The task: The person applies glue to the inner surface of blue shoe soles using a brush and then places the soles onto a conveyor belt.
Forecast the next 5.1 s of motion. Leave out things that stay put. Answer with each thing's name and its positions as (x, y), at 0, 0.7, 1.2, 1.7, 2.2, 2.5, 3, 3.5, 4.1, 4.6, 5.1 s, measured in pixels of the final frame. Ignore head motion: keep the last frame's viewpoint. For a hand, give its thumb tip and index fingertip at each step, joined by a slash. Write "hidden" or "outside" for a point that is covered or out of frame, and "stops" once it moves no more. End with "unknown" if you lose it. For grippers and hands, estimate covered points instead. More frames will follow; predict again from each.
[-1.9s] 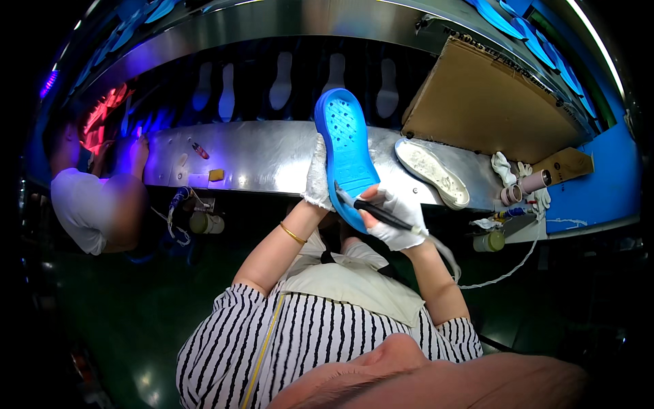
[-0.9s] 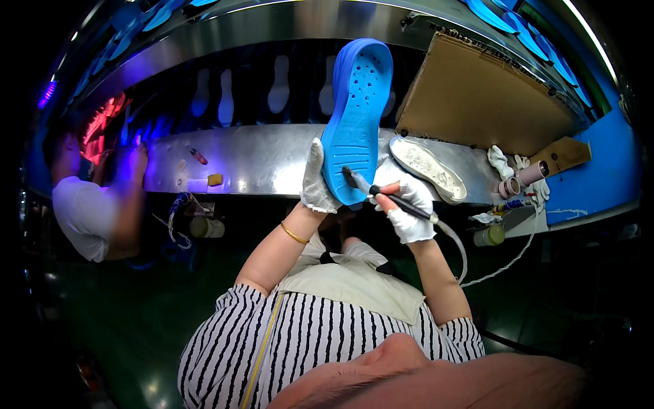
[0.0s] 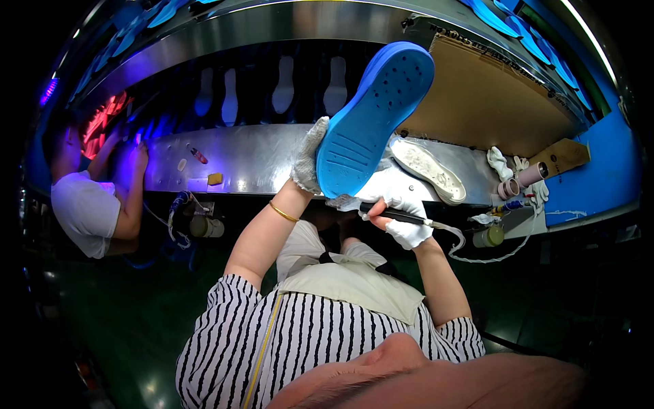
black glue brush with hose: (383, 211) (390, 220) (384, 197) (398, 193) (411, 193) (376, 222) (399, 195) (423, 149) (409, 171) (390, 185) (403, 167)
blue shoe sole: (372, 121) (367, 104) (391, 121) (394, 155) (390, 138) (374, 140) (364, 151) (370, 166) (363, 162) (364, 158) (353, 163)
left hand: (316, 116)/(363, 122) (325, 104)/(368, 109) (353, 103)/(378, 114) (383, 126)/(393, 143) (357, 119)/(384, 134) (339, 129)/(383, 137) (334, 149)/(368, 146) (342, 162)/(379, 161) (332, 152)/(368, 155) (325, 148)/(364, 150) (321, 149)/(361, 151)
right hand: (374, 221)/(375, 215) (382, 229)/(383, 223) (376, 210)/(376, 203) (388, 202)/(390, 198) (402, 199)/(405, 195) (364, 221)/(368, 220) (381, 191)/(385, 191) (410, 143)/(415, 141) (403, 175)/(401, 170) (381, 191)/(385, 185) (401, 170)/(409, 163)

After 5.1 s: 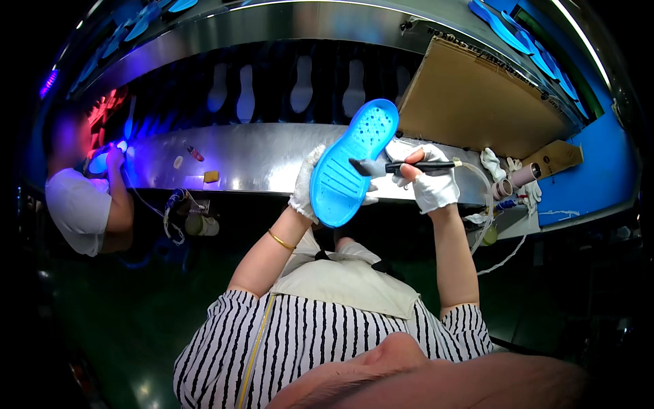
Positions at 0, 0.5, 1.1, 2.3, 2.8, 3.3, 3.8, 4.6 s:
black glue brush with hose: (403, 167) (380, 199) (477, 188) (489, 153) (458, 179) (453, 191) (416, 192) (365, 202)
blue shoe sole: (353, 163) (353, 159) (408, 64) (447, 47) (477, 16) stops
blue shoe sole: outside outside outside outside outside outside (325, 205) (342, 196)
left hand: (321, 147)/(361, 151) (320, 144)/(356, 145) (371, 21)/(435, 55) (429, 9)/(477, 41) outside outside (293, 131)/(345, 142) (305, 150)/(350, 154)
right hand: (400, 169)/(408, 163) (377, 202)/(383, 195) (489, 196)/(487, 192) (507, 166)/(498, 157) (457, 178)/(461, 174) (439, 189)/(451, 183) (408, 191)/(419, 182) (351, 204)/(360, 191)

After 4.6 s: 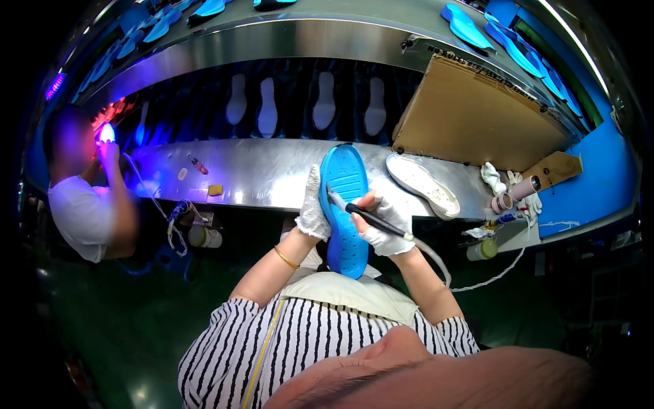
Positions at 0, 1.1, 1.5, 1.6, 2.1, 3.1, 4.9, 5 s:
black glue brush with hose: (368, 216) (380, 218) (378, 216) (372, 222) (377, 214) (394, 196) (375, 223) (380, 218)
blue shoe sole: (345, 210) (333, 164) (324, 141) (327, 139) (368, 153) (345, 140) (343, 177) (344, 178)
left hand: (311, 166)/(353, 169) (294, 160)/(355, 154) (279, 154)/(349, 135) (284, 156)/(349, 137) (356, 147)/(367, 149) (345, 116)/(355, 128) (308, 147)/(353, 150) (307, 148)/(354, 151)
right hand: (354, 218)/(363, 205) (368, 224)/(372, 218) (369, 222)/(375, 213) (366, 227)/(371, 218) (372, 226)/(372, 218) (390, 202)/(390, 196) (364, 226)/(367, 222) (370, 220)/(373, 215)

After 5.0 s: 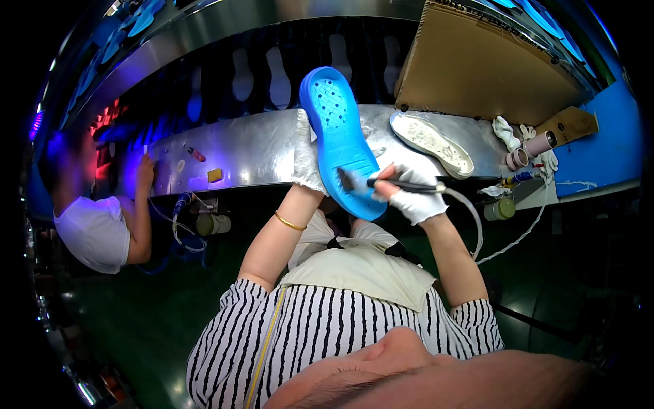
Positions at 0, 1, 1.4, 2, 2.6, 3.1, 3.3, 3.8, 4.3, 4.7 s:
black glue brush with hose: (388, 184) (387, 184) (390, 197) (390, 181) (412, 171) (403, 180) (388, 198) (410, 162) (429, 115) (424, 152)
blue shoe sole: (341, 143) (351, 93) (363, 98) (391, 106) (397, 144) (391, 110) (383, 117) (378, 127) (387, 129) (376, 110)
left hand: (299, 116)/(352, 113) (300, 108)/(358, 94) (308, 102)/(356, 99) (352, 86)/(383, 97) (390, 113)/(402, 130) (354, 97)/(392, 110) (346, 106)/(386, 114) (347, 123)/(382, 122) (357, 120)/(397, 123) (344, 98)/(385, 105)
right hand: (377, 187)/(380, 182) (378, 190)/(378, 183) (382, 210)/(382, 202) (387, 193)/(385, 187) (408, 183)/(408, 180) (389, 184)/(394, 179) (375, 204)/(379, 202) (395, 159)/(399, 159) (420, 111)/(424, 110) (421, 157)/(418, 152)

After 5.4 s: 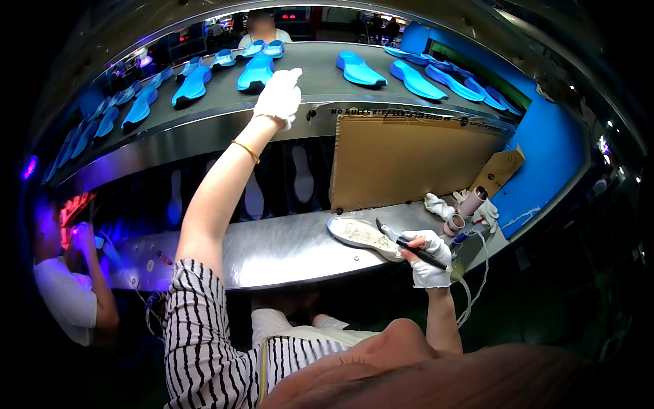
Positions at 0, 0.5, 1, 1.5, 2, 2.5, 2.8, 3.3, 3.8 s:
black glue brush with hose: (411, 247) (392, 256) (364, 260) (313, 244) (298, 284) (325, 294) (318, 288) (315, 288) (322, 285)
blue shoe sole: (256, 74) (247, 83) (240, 303) (283, 288) (280, 282) (288, 288) (273, 259) (245, 237) (290, 233)
left hand: (296, 90)/(301, 72) (248, 102)/(242, 97) (197, 210)/(208, 245) (239, 253)/(285, 240) (241, 251)/(281, 242) (263, 279)/(297, 275) (243, 259)/(297, 246) (212, 250)/(266, 212) (260, 247)/(293, 222)
right hand: (401, 250)/(409, 245) (382, 257)/(391, 251) (353, 261)/(361, 254) (302, 246)/(307, 239) (290, 289)/(290, 277) (318, 298)/(321, 294) (311, 292)/(314, 288) (314, 290)/(318, 287) (320, 296)/(319, 289)

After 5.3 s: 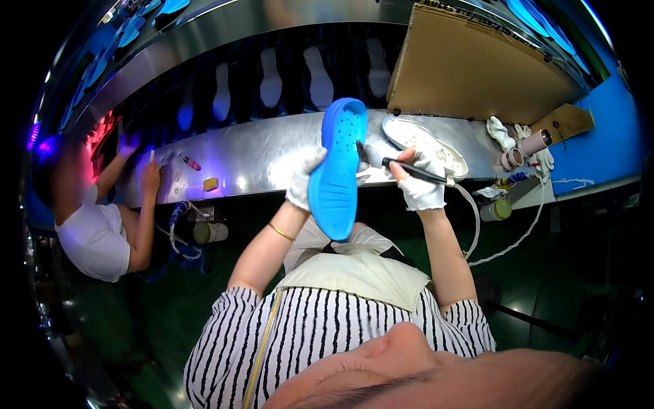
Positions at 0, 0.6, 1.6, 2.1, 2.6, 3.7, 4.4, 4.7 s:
black glue brush with hose: (403, 167) (380, 185) (402, 172) (372, 202) (384, 186) (395, 182) (387, 199) (405, 167)
blue shoe sole: (338, 169) (357, 171) (359, 137) (343, 104) (349, 94) (388, 157) (370, 120) (371, 134)
left hand: (323, 149)/(355, 148) (324, 144)/(361, 143) (303, 140)/(362, 128) (292, 127)/(346, 108) (295, 107)/(348, 99) (376, 130)/(387, 146) (333, 119)/(377, 121) (332, 132)/(366, 130)
right hand: (391, 165)/(401, 160) (365, 184)/(371, 173) (391, 173)/(395, 169) (362, 204)/(363, 199) (375, 195)/(375, 190) (387, 191)/(387, 189) (368, 201)/(371, 197) (387, 163)/(390, 160)

